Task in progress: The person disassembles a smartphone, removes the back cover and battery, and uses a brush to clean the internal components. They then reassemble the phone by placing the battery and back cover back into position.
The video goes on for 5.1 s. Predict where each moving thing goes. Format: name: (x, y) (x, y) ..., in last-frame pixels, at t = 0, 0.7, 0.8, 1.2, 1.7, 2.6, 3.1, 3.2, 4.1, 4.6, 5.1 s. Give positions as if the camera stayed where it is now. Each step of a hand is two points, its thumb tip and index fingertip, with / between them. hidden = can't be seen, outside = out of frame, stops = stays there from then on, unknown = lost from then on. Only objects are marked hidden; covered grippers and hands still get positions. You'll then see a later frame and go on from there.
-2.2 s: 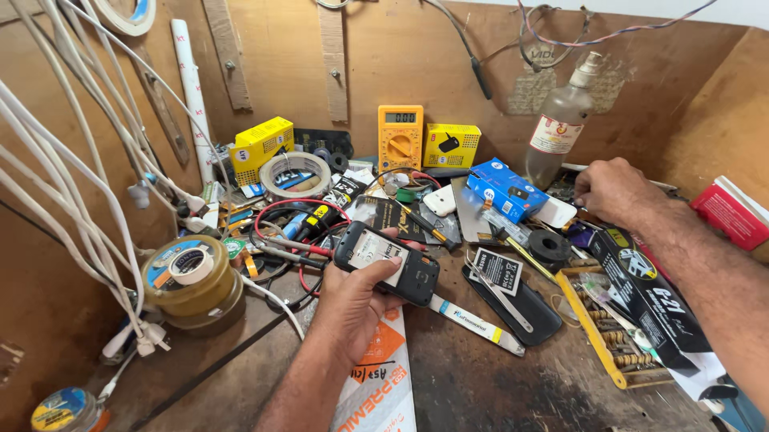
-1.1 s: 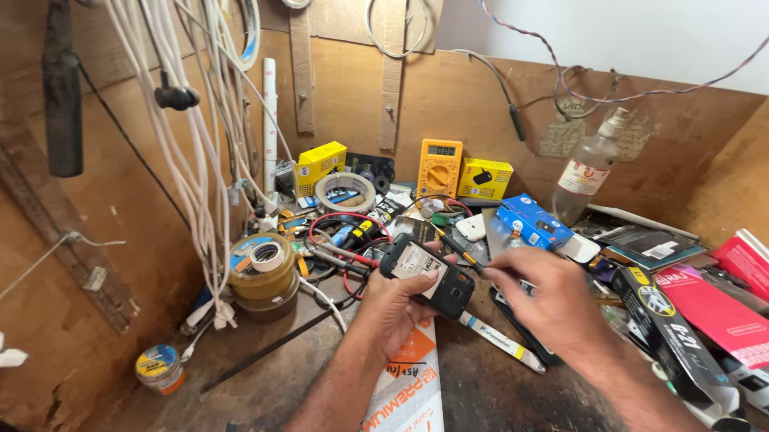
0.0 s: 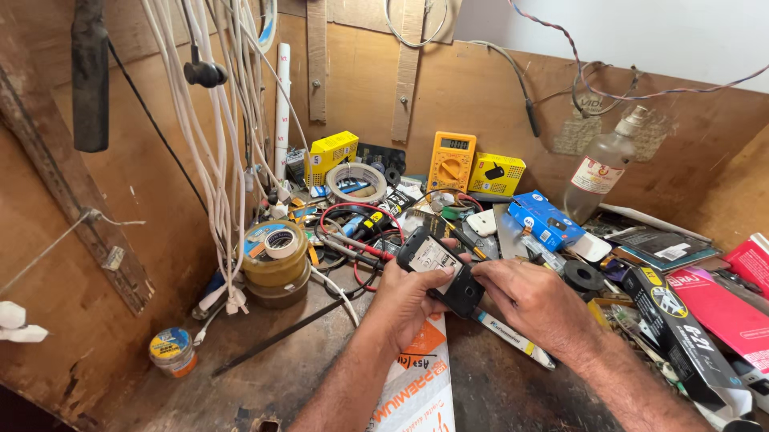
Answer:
smartphone body with black back and teal inner frame: (441, 272) (452, 272) (463, 277) (465, 281) (462, 283) (438, 272) (443, 266) (445, 267) stops
left hand: (450, 271)/(450, 242) (396, 226)/(456, 234) (399, 221)/(473, 234) (421, 237)/(472, 253) (438, 251)/(476, 248) (438, 253)/(424, 217) (436, 246)/(427, 211) (438, 247)/(429, 212) (438, 251)/(430, 212) (443, 257)/(436, 216) (438, 256)/(430, 218)
right hand: (484, 289)/(480, 273) (442, 315)/(456, 241) (451, 306)/(460, 238) (464, 319)/(453, 239) (469, 322)/(468, 240) (423, 309)/(453, 253) (439, 304)/(451, 261) (442, 302)/(452, 263) (441, 290)/(457, 253) (446, 284)/(471, 234) (438, 287)/(463, 245)

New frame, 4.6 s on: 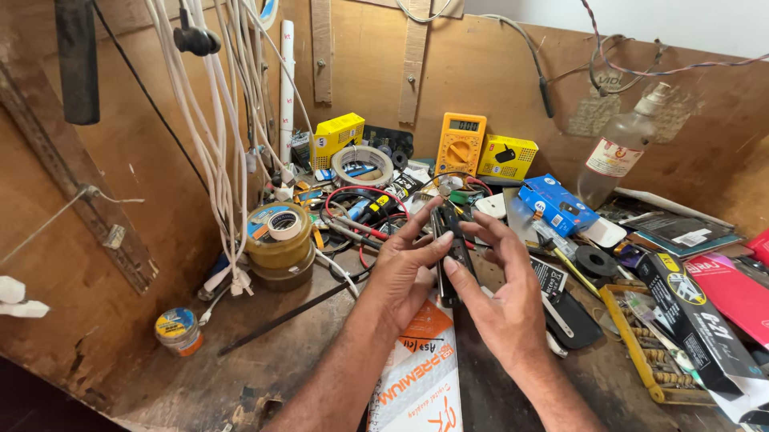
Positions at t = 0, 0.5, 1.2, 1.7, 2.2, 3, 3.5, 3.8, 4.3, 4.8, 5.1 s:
smartphone body with black back and teal inner frame: (457, 250) (455, 248) (498, 237) (504, 238) (514, 241) stops
left hand: (448, 240)/(441, 198) (442, 239)/(434, 201) (420, 225)/(426, 207) (437, 242)/(431, 210) (439, 237)/(432, 210) (438, 237)/(435, 210) (439, 235)/(438, 211) (443, 238)/(437, 214) (445, 240)/(442, 218) stops
right hand: (450, 268)/(476, 216) (442, 271)/(469, 228) (537, 240)/(507, 229) (550, 240)/(505, 231) stops

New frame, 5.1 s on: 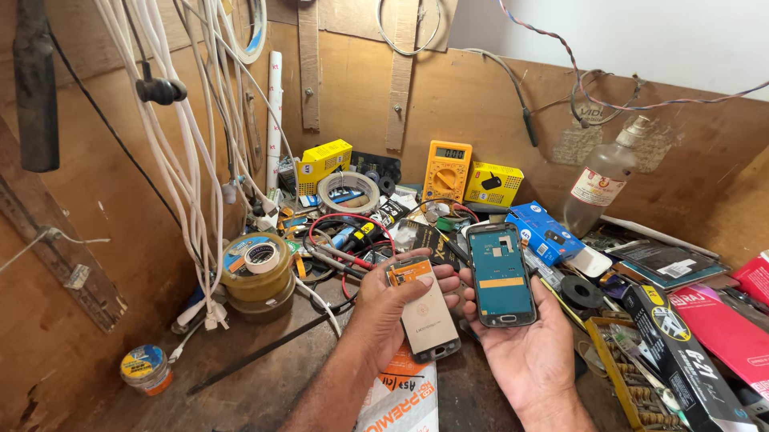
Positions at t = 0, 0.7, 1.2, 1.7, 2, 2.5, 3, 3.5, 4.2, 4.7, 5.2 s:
smartphone body with black back and teal inner frame: (500, 276) (501, 276) (507, 274) (516, 276) (528, 279) (522, 278) (519, 278) (511, 275) (473, 274) stops
phone display panel with silver back and orange flex: (424, 307) (425, 309) (434, 311) (432, 287) (432, 276) (405, 261) (394, 255) (389, 267) stops
left hand: (427, 279)/(425, 253) (428, 289)/(426, 251) (438, 287)/(425, 272) (412, 263)/(414, 249) (415, 272)/(409, 241) (383, 255)/(368, 249) (402, 272)/(370, 232) (451, 264)/(436, 234) (464, 273)/(454, 276) (463, 275)/(454, 276) (459, 270)/(448, 254)
right hand: (538, 277)/(489, 267) (540, 279)/(491, 267) (544, 278)/(495, 262) (552, 280)/(504, 263) (571, 282)/(517, 260) (570, 277)/(512, 262) (564, 277)/(507, 263) (552, 275)/(497, 265) (486, 290)/(483, 279) (487, 290)/(484, 281) (495, 283)/(489, 276)

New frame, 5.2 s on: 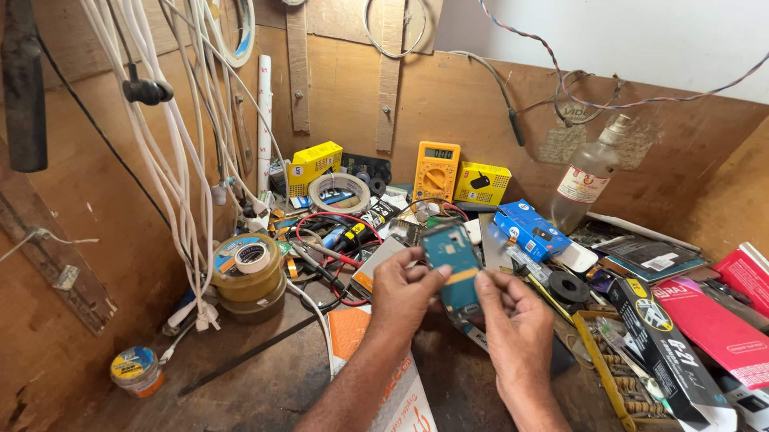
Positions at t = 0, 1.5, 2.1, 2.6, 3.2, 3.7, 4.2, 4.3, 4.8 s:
smartphone body with black back and teal inner frame: (458, 271) (425, 280) (441, 285) (460, 283) (460, 284) (459, 288) (469, 293) (474, 292) (460, 316)
left hand: (447, 268)/(436, 252) (403, 239)/(444, 241) (432, 250)/(431, 242) (442, 270)/(438, 240) (441, 271)/(440, 242) (431, 255)/(437, 244) (436, 257)/(435, 253) (425, 247)/(422, 245) (403, 246)/(407, 248)
right hand: (483, 280)/(478, 273) (484, 313)/(490, 303) (460, 307)/(465, 291) (497, 291)/(488, 293) (500, 292)/(490, 294) (495, 292)/(489, 291) (508, 292)/(501, 284) (519, 291)/(511, 285) (505, 302)/(503, 291)

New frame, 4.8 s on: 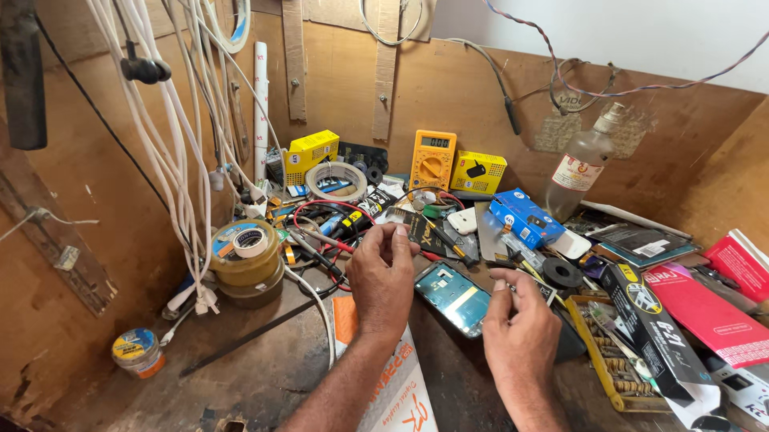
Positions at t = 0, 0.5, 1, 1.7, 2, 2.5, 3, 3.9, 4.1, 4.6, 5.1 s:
smartphone body with black back and teal inner frame: (457, 300) (442, 303) (446, 300) (456, 305) (455, 301) (452, 297) (453, 298) (454, 302) (442, 313) (448, 318) (458, 313)
left hand: (401, 230)/(406, 233) (403, 231)/(407, 236) (403, 230)/(407, 233) (451, 325)/(471, 281) (466, 325)/(463, 280) (463, 324)/(453, 262) (410, 240)/(416, 230) (420, 252)/(420, 241) (425, 258)/(427, 241) (438, 266)/(446, 248) (463, 316)/(451, 279)
right hand: (501, 286)/(499, 276) (485, 295)/(485, 288) (438, 324)/(459, 272) (494, 310)/(486, 294) (502, 307)/(494, 295) (485, 292)/(493, 276) (447, 322)/(466, 281) (444, 318)/(470, 292) (460, 301)/(469, 294) (474, 301)/(477, 296) (477, 298)/(481, 290)

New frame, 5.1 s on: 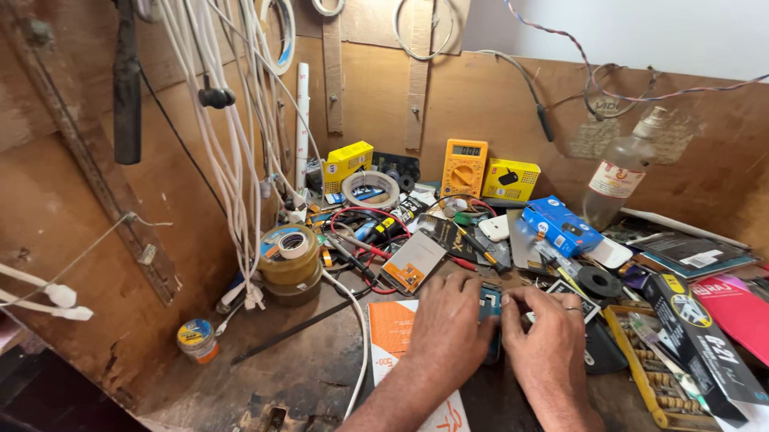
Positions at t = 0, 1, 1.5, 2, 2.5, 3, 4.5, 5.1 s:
smartphone body with black back and teal inner frame: (487, 318) (475, 289) (482, 282) (481, 282) (486, 270) (490, 270) (481, 274) (470, 283)
left hand: (491, 320)/(479, 284) (482, 288)/(460, 256) (481, 287)/(473, 254) (478, 286)/(472, 250) (478, 296)/(487, 247) (488, 307)/(491, 253) (481, 283)/(484, 259) (474, 275)/(473, 262)
right hand: (505, 303)/(510, 296) (519, 292)/(526, 288) (512, 293)/(518, 289) (504, 292)/(513, 289) (508, 295)/(514, 290) (510, 290)/(515, 285) (504, 297)/(509, 287) (505, 299)/(506, 292)

